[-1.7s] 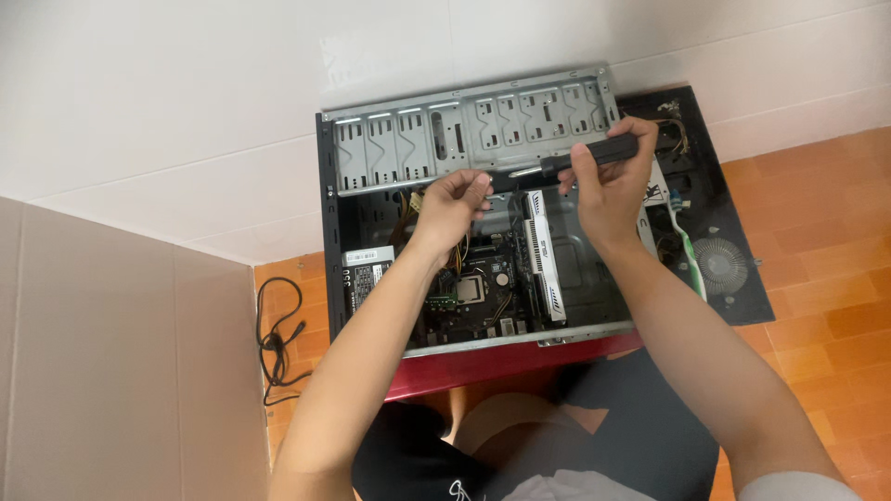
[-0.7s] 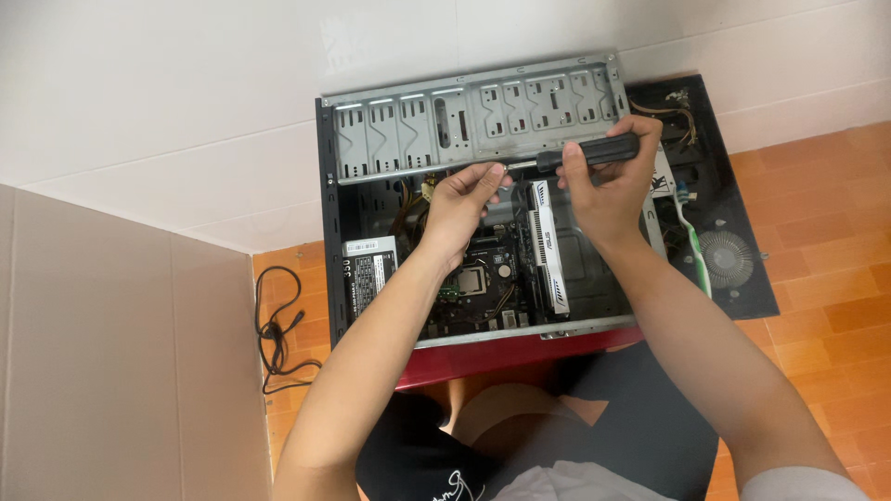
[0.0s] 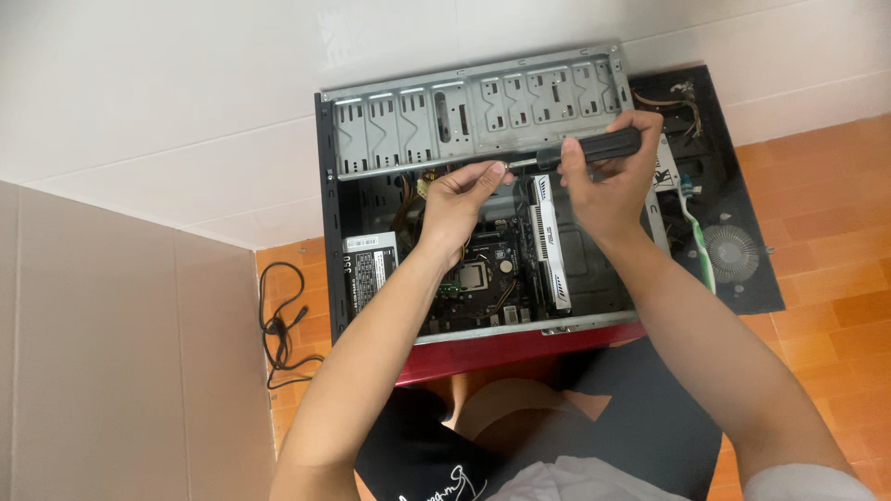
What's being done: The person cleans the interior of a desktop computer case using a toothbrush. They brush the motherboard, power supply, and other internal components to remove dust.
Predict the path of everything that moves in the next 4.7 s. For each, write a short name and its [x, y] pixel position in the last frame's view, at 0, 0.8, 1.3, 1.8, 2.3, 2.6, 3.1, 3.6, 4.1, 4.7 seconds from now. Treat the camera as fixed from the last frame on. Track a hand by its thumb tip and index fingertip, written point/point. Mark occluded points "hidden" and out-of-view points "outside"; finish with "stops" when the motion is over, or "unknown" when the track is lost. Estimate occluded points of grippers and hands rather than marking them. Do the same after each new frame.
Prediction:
black-handled screwdriver: [585, 149] [541, 164] [525, 172] [490, 179] [508, 182] [508, 187] [513, 190] [513, 192] [518, 204] [517, 208]
left hand: [504, 165]/[507, 163] [547, 190]/[532, 142] [529, 195]/[523, 162] [508, 192]/[493, 176] [513, 198]/[505, 176] [510, 201]/[501, 180] [511, 202]/[504, 184] [510, 205]/[503, 187] [506, 227]/[508, 187] [514, 197]/[506, 169]
right hand: [570, 137]/[609, 129] [523, 179]/[564, 144] [520, 194]/[549, 148] [520, 219]/[545, 162] [529, 215]/[555, 163] [530, 213]/[553, 166] stops

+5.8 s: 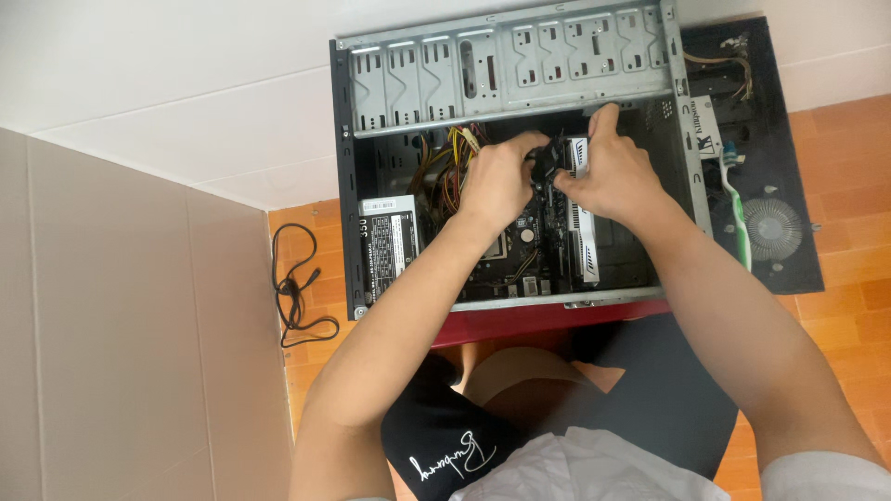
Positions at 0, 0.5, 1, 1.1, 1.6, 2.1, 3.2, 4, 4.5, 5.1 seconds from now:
left hand: [528, 165]/[547, 142] [540, 163]/[538, 145] [532, 160]/[542, 140] [532, 159]/[539, 136] [529, 161]/[534, 141] [534, 158]/[533, 140] [531, 161]/[533, 142] [526, 161]/[543, 139] [535, 166]/[549, 142] [548, 174]/[537, 154]

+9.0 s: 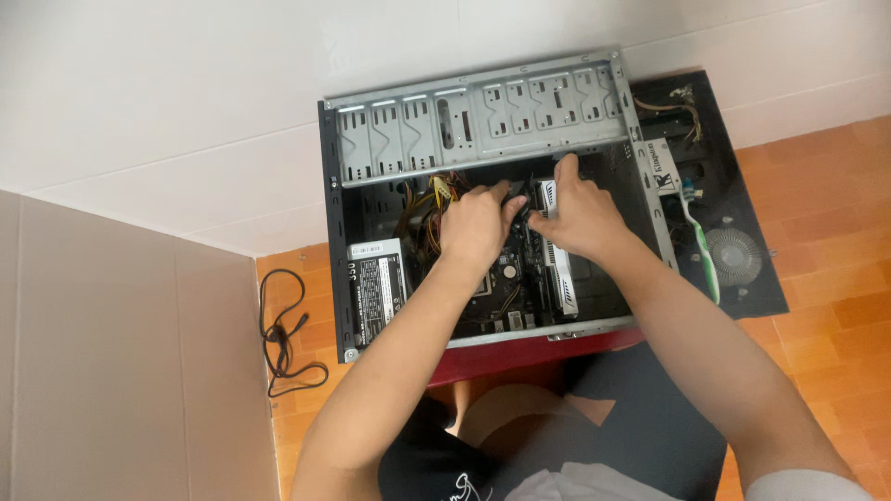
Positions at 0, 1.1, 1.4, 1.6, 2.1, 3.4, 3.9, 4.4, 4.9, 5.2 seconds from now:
left hand: [519, 203]/[508, 191] [511, 212]/[517, 193] [516, 208]/[522, 189] [511, 214]/[523, 198] [509, 211]/[510, 196] [503, 218]/[493, 198] [502, 240]/[505, 196] [503, 223]/[497, 194] [500, 231]/[504, 203] [505, 212]/[506, 189]

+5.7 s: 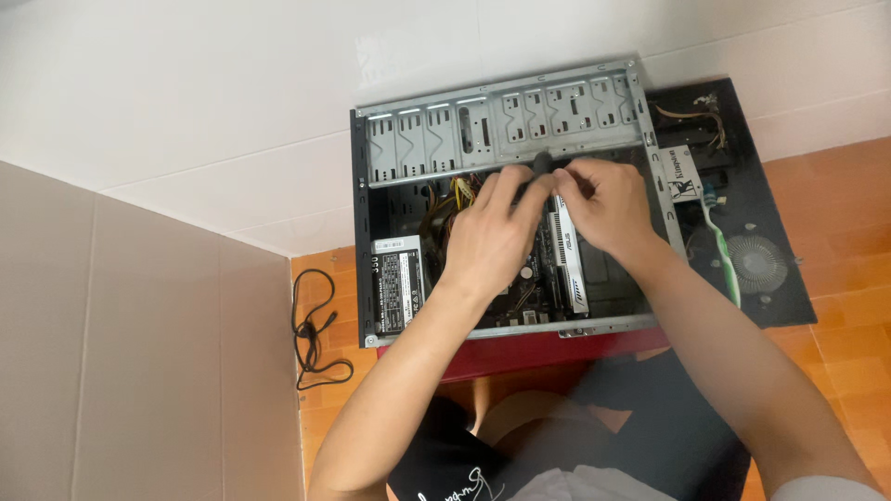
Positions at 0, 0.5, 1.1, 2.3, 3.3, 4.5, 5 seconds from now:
black-handled screwdriver: [540, 168] [637, 166] [755, 167] [740, 206] hidden hidden hidden
green and white toothbrush: [721, 250] [721, 250] [721, 250] [721, 250] [773, 212] [523, 179] [536, 185]
bundle of multicolored power cables: [445, 213] [445, 213] [445, 213] [469, 213] [478, 232] [469, 242] [470, 241]
left hand: [539, 206]/[547, 188] [609, 235]/[624, 211] [464, 220]/[440, 191] [478, 238]/[455, 230] [473, 194]/[470, 192] [466, 163]/[483, 181] [472, 166]/[494, 175]
right hand: [559, 178]/[562, 196] [639, 181]/[609, 190] [762, 195]/[784, 208] [731, 235]/[749, 220] [793, 265]/[797, 259] [559, 199]/[549, 204] [565, 207]/[563, 218]

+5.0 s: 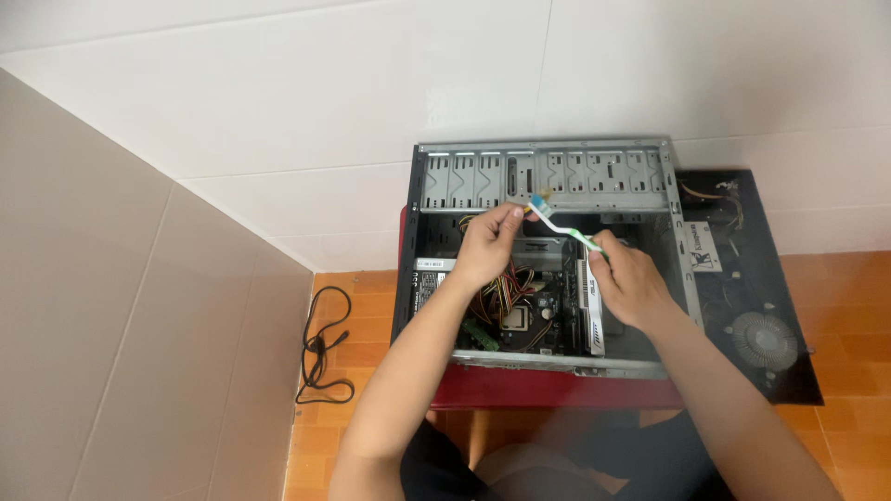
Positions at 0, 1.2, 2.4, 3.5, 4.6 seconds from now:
green and white toothbrush: [571, 232] [591, 236] [605, 244] [572, 231] [579, 229]
bundle of multicolored power cables: [504, 273] [520, 277] [538, 285] [522, 266] [513, 268]
left hand: [520, 205]/[538, 216] [543, 240]/[553, 218] [547, 259]/[550, 267] [541, 225]/[546, 231] [508, 221]/[520, 226]
right hand: [595, 254]/[592, 265] [610, 247]/[610, 274] [608, 242]/[607, 247] [601, 252]/[592, 262] [600, 248]/[598, 264]

